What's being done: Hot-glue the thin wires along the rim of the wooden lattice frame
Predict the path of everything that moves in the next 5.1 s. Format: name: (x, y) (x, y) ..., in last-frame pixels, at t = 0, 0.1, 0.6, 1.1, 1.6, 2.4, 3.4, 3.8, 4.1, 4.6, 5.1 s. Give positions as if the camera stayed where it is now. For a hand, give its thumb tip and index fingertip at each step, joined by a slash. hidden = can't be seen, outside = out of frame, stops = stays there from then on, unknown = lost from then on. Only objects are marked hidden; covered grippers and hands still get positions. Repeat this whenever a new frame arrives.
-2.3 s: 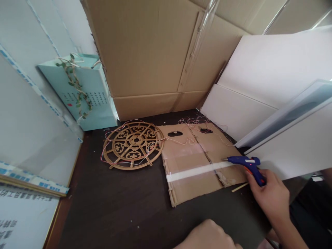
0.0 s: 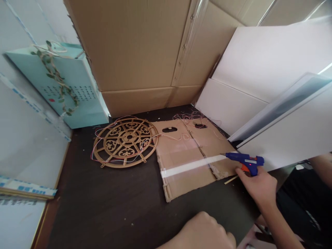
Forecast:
blue hot glue gun: (249, 161) (249, 163) (247, 162) (244, 163) (247, 162) (249, 161) (246, 160) (258, 158) (251, 158) (243, 158) (246, 163)
round wooden lattice frame: (127, 140) (127, 140) (127, 140) (127, 140) (127, 140) (127, 140) (127, 140) (127, 140) (127, 140) (123, 155) (119, 164)
thin red and white wires: (175, 131) (175, 131) (175, 131) (175, 131) (175, 131) (175, 131) (175, 131) (175, 131) (175, 131) (161, 145) (126, 202)
left hand: outside/(219, 245) outside/(219, 246) outside/(220, 246) outside/(221, 246) outside/(221, 246) outside/(221, 247) outside/(221, 247) (234, 235)/(220, 230) (170, 149)/(161, 148) (136, 162)/(137, 166) (185, 247)/(181, 226)
right hand: (237, 167)/(248, 173) (236, 166)/(248, 175) (240, 169)/(249, 178) (235, 166)/(243, 175) (239, 168)/(248, 176) (240, 167)/(250, 177) (238, 166)/(246, 174) (246, 163)/(258, 165) (241, 163)/(246, 166) (249, 157)/(254, 158) (177, 186)/(171, 176)

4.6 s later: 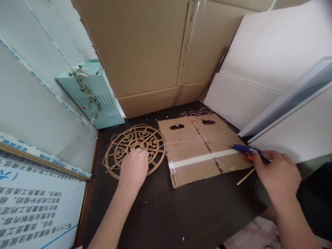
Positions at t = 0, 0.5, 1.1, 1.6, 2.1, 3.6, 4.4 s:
round wooden lattice frame: (136, 149) (133, 154) (135, 161) (125, 178) (138, 173) (142, 166) (160, 130)
thin red and white wires: (169, 140) (140, 185) (152, 186) (149, 132) (142, 138) (157, 157) (168, 125)
left hand: (147, 154)/(148, 158) (179, 211)/(178, 199) (126, 147)/(108, 146) (93, 150)/(84, 170) (113, 196)/(122, 196) (152, 192)/(151, 186) (163, 155)/(157, 160)
right hand: (255, 151)/(262, 152) (177, 172)/(174, 165) (166, 182)/(167, 188) (171, 109)/(163, 96) (104, 170)/(120, 171) (164, 188)/(164, 192) (172, 140)/(172, 143)

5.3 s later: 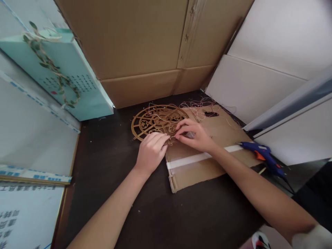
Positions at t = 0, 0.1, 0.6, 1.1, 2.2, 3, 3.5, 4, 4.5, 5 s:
blue hot glue gun: (262, 151) (262, 151) (262, 151) (262, 151) (262, 151) (262, 151) (262, 151) (262, 151) (273, 147) (238, 164)
round wooden lattice frame: (161, 123) (161, 123) (160, 124) (160, 124) (161, 124) (162, 125) (163, 126) (165, 127) (178, 135) (181, 137)
thin red and white wires: (169, 118) (168, 119) (168, 119) (168, 119) (169, 119) (170, 120) (170, 122) (177, 121) (191, 129) (192, 132)
left hand: (165, 143)/(170, 137) (166, 143)/(171, 138) (166, 142)/(169, 144) (164, 142)/(168, 142) (166, 143)/(170, 144) (168, 144)/(172, 145) (172, 146)/(176, 143) (173, 148)/(181, 141) (188, 161)/(198, 153) (195, 166)/(204, 158)
right hand: (177, 137)/(176, 138) (177, 137)/(176, 139) (177, 139)/(176, 141) (178, 140)/(175, 141) (180, 141)/(176, 143) (181, 141)/(180, 142) (180, 137)/(179, 140) (250, 132)/(264, 140) (261, 156)/(270, 158) (232, 171)/(243, 177)

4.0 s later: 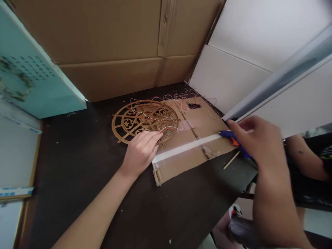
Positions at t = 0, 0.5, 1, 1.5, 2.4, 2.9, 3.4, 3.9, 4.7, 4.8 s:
blue hot glue gun: (236, 138) (244, 134) (216, 153) (214, 152) (212, 151) (213, 151) (214, 152) stops
round wooden lattice frame: (146, 121) (160, 129) (163, 131) stops
thin red and white wires: (158, 115) (173, 122) (174, 125) (173, 127) stops
left hand: (156, 143)/(163, 135) (171, 155)/(180, 146) (178, 159)/(186, 150) stops
right hand: (226, 122)/(237, 129) (235, 143)/(242, 144) (211, 159)/(221, 163) (211, 161)/(219, 164) (214, 161)/(218, 163) (215, 161)/(219, 164) (215, 161)/(219, 164) (216, 161)/(222, 165) (215, 161)/(223, 168) (215, 161)/(224, 168)

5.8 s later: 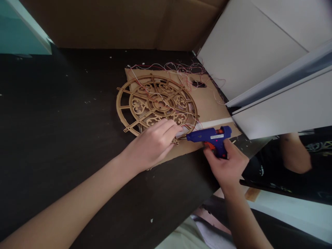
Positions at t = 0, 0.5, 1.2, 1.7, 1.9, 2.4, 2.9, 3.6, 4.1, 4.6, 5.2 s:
blue hot glue gun: (214, 137) (215, 137) (214, 137) (225, 136) (248, 119) (231, 120) stops
left hand: (173, 140)/(184, 133) (172, 140)/(184, 133) (173, 140)/(185, 133) (173, 140)/(184, 132) (172, 139)/(182, 131) (174, 140)/(182, 131) (169, 137)/(174, 132) (171, 137)/(176, 133) stops
right hand: (209, 146)/(216, 149) (209, 146)/(216, 150) (210, 146)/(217, 152) (213, 145)/(223, 151) (232, 128)/(238, 135) (209, 126)/(207, 118) (183, 132)/(178, 129) (183, 135)/(177, 136) (185, 134)/(179, 135) (187, 132)/(182, 132) (184, 133)/(182, 134)

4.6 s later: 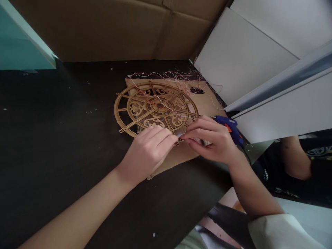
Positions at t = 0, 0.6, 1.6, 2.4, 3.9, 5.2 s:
right hand: (187, 140)/(183, 141) (185, 141)/(183, 142) (184, 139)/(192, 142) (183, 141)/(183, 139) (190, 144)/(188, 146) (181, 142)/(180, 142)

